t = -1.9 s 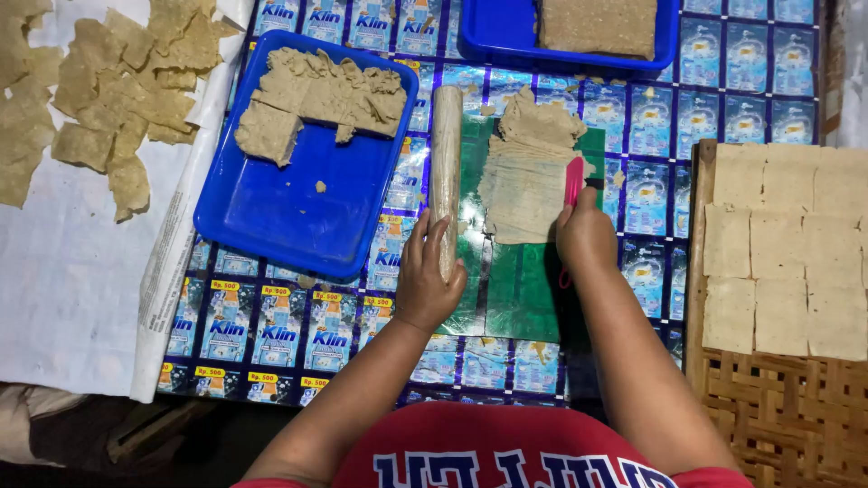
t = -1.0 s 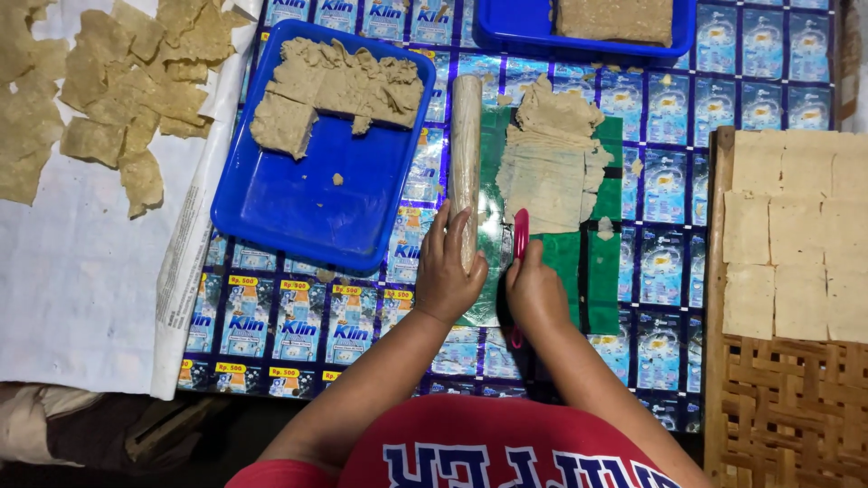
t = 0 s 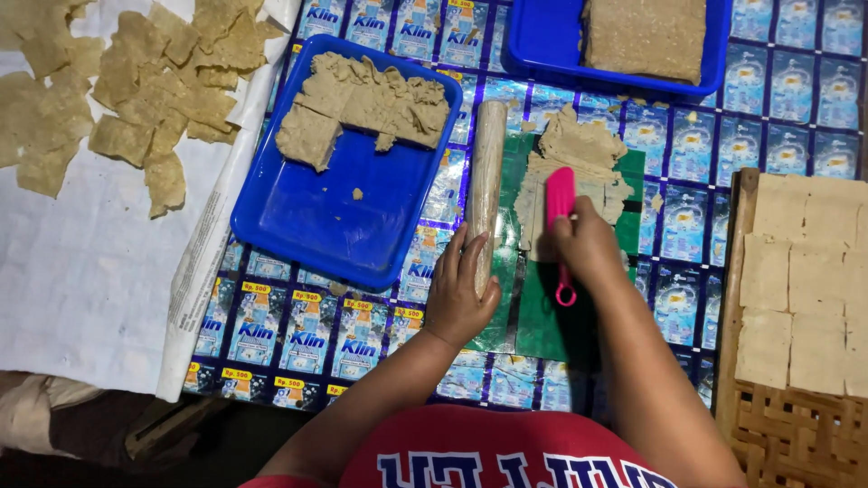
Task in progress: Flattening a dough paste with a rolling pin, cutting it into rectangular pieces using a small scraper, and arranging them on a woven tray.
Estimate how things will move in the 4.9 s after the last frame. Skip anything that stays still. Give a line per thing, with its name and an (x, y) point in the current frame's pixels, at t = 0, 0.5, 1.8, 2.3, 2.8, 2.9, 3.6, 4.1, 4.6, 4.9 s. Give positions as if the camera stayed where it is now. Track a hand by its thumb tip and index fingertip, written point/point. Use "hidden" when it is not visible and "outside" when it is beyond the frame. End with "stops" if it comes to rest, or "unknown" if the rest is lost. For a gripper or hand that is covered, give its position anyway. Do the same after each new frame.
pink plastic scraper: (562, 224) (696, 226) (603, 189) (661, 217) (664, 254) (664, 253) (663, 249) (639, 249) (583, 244) (635, 278)
right hand: (560, 222)/(570, 217) (685, 228)/(691, 222) (591, 190)/(597, 193) (651, 218)/(653, 213) (659, 254)/(660, 251) (657, 251)/(658, 251) (655, 252)/(653, 247) (634, 254)/(631, 249) (576, 252)/(575, 244) (628, 279)/(636, 289)

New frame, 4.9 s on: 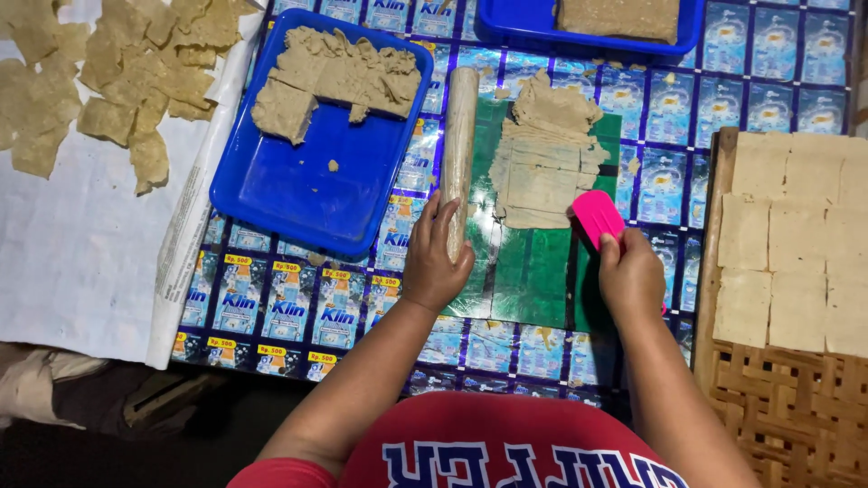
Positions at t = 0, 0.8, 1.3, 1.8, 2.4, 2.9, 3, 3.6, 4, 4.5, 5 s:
wooden rolling pin: (457, 165) (468, 171) (469, 169) (471, 168) (472, 169) (470, 172) (471, 171) (466, 165) (468, 167) (478, 171) (474, 174)
pink plastic scraper: (613, 240) (604, 260) (548, 263) (623, 265) (630, 212) (617, 228) (607, 221) (580, 173) (586, 174) (593, 224) (582, 227)
right hand: (605, 242)/(615, 251) (603, 267)/(605, 264) (547, 272)/(547, 266) (616, 279)/(613, 252) (629, 210)/(625, 204) (613, 239)/(622, 226) (606, 233)/(611, 223) (579, 181)/(578, 175) (586, 183)/(582, 178) (589, 226)/(600, 233) (581, 230)/(592, 234)

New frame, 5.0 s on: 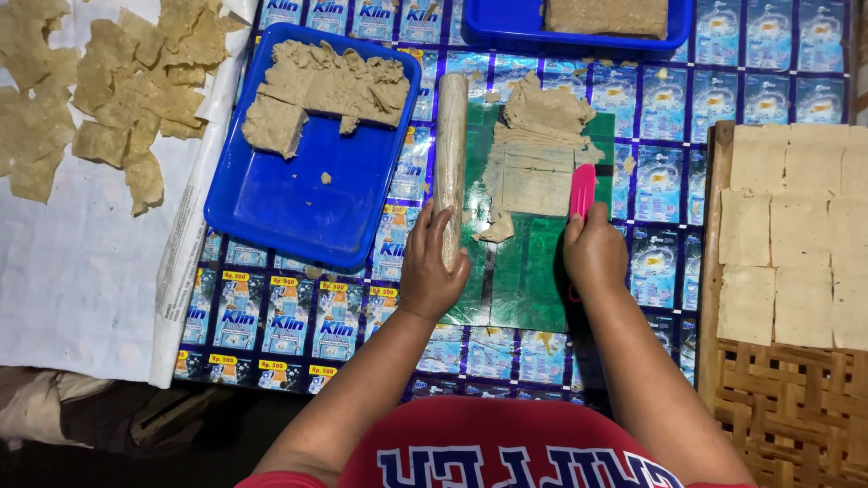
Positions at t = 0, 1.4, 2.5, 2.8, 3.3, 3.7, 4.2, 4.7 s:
wooden rolling pin: (449, 172) (462, 152) stops
pink plastic scraper: (579, 217) (592, 260) (587, 207) (592, 204) (612, 220) (583, 179) (619, 204) (619, 204)
cut rectangular dough piece: (536, 192) (536, 192) (553, 183) (558, 175) (508, 160) (557, 245) (663, 273) (821, 380)
left hand: (461, 251)/(451, 209) (568, 262)/(568, 236) (556, 222)/(545, 165) (540, 188)/(553, 163) (499, 142)/(505, 129) (565, 228)/(571, 218) (650, 237)/(668, 250) (808, 321)/(800, 368)
right hand: (577, 220)/(589, 223) (605, 277)/(594, 256) (602, 214)/(585, 214) (622, 217)/(608, 211) (621, 235)/(624, 213) (581, 225)/(575, 216) (689, 302)/(671, 291) (862, 387)/outside

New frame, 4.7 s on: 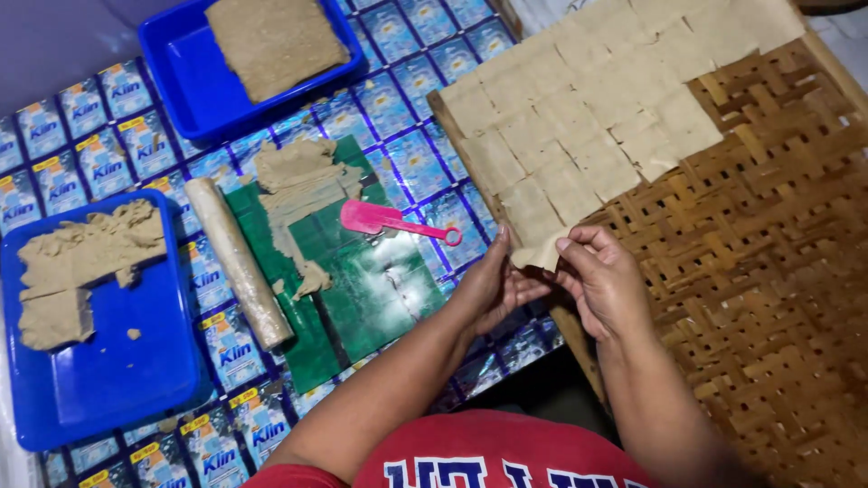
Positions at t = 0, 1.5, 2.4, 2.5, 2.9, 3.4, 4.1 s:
pink plastic scraper: (393, 224) (393, 224) (393, 224) (393, 224) (415, 206) (378, 239) (378, 185)
cut rectangular dough piece: (540, 253) (802, 44) (690, 123) stops
flattened dough paste: (302, 182) (302, 182) (302, 182) (302, 182) (302, 182) (302, 182) (332, 153)
left hand: (500, 220)/(545, 250) (758, 26)/(767, 10) (674, 147)/(678, 132) (602, 180)/(608, 160) (361, 289)/(350, 267) (344, 301)/(304, 275) (345, 302)/(310, 273)
right hand: (560, 241)/(570, 238) (811, 75)/(829, 65) (752, 130)/(763, 106) (669, 143)/(663, 121) (437, 221)/(414, 209) (387, 247)/(363, 245) (377, 202)/(373, 194)

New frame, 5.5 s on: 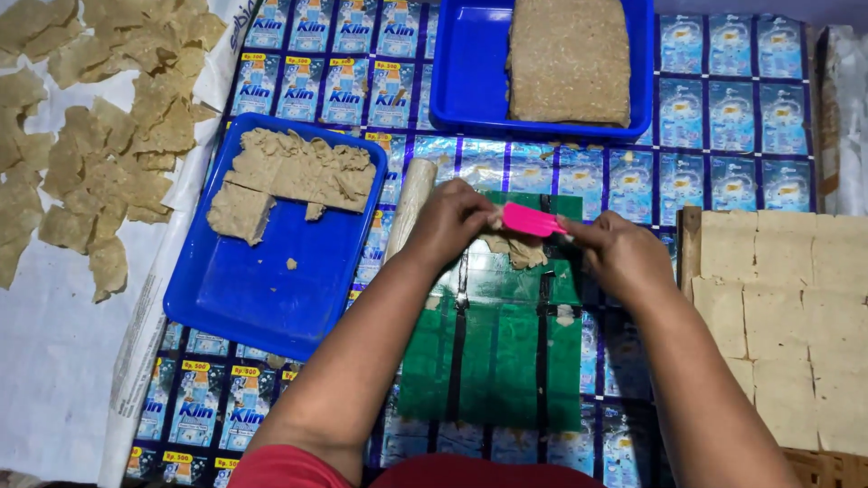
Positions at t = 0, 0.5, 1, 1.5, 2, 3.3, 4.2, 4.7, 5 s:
wooden rolling pin: (406, 217) (406, 217) (406, 217) (407, 245) (513, 310) (499, 256) (493, 244) (496, 288) (492, 277)
pink plastic scraper: (555, 226) (563, 285) (623, 310) (592, 361) (551, 366) stops
flattened dough paste: (517, 244) (530, 242) (541, 249) (488, 261) stops
left hand: (493, 221)/(492, 215) (506, 254)/(525, 199) (533, 253)/(541, 213) (412, 295)/(402, 255) (475, 328)/(495, 293) (464, 247)/(458, 210) (446, 222)/(440, 188) (453, 302)/(451, 264) (457, 271)/(448, 238)
right hand: (590, 246)/(566, 229) (583, 310)/(560, 288) (639, 348)/(629, 318) (597, 380)/(604, 354) (517, 316)/(541, 292) (518, 248)/(550, 208) (514, 208)/(544, 171) (518, 301)/(553, 256) (515, 272)/(550, 232)

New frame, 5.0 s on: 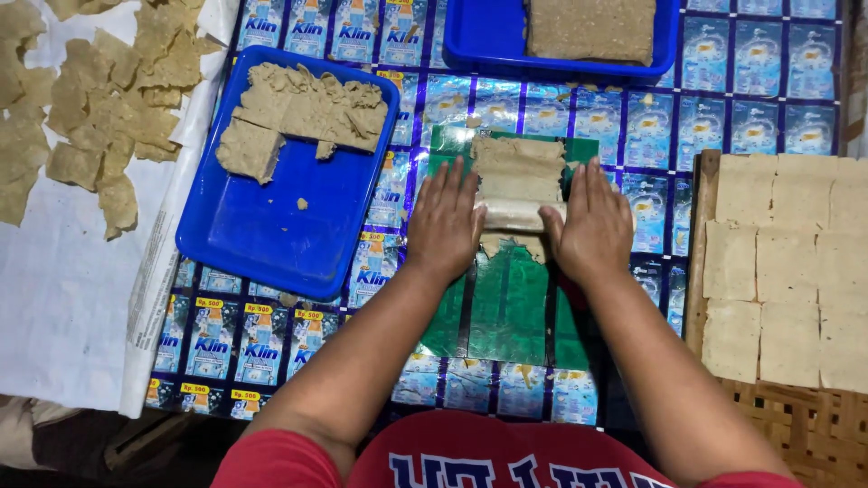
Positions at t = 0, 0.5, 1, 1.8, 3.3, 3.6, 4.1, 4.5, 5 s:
wooden rolling pin: (515, 217) (510, 192) (521, 262) (511, 187) (505, 218) (519, 250) (515, 237) (431, 191) (430, 186)
pink plastic scraper: (570, 289) (570, 289) (570, 289) (570, 289) (570, 289) (570, 289) (602, 318) (605, 308) (563, 291)
left hand: (484, 205)/(474, 173) (474, 157)/(468, 121) (469, 290)/(468, 249) (468, 146)/(457, 94) (472, 208)/(466, 174) (468, 285)/(465, 240) (468, 278)/(449, 243) (434, 258)/(407, 221) (436, 256)/(410, 224)
right hand: (543, 208)/(580, 168) (537, 155)/(564, 112) (540, 289)/(571, 243) (534, 140)/(569, 97) (531, 204)/(551, 162) (533, 283)/(557, 236) (598, 327)/(615, 290) (598, 307)/(610, 311) (562, 292)/(574, 291)

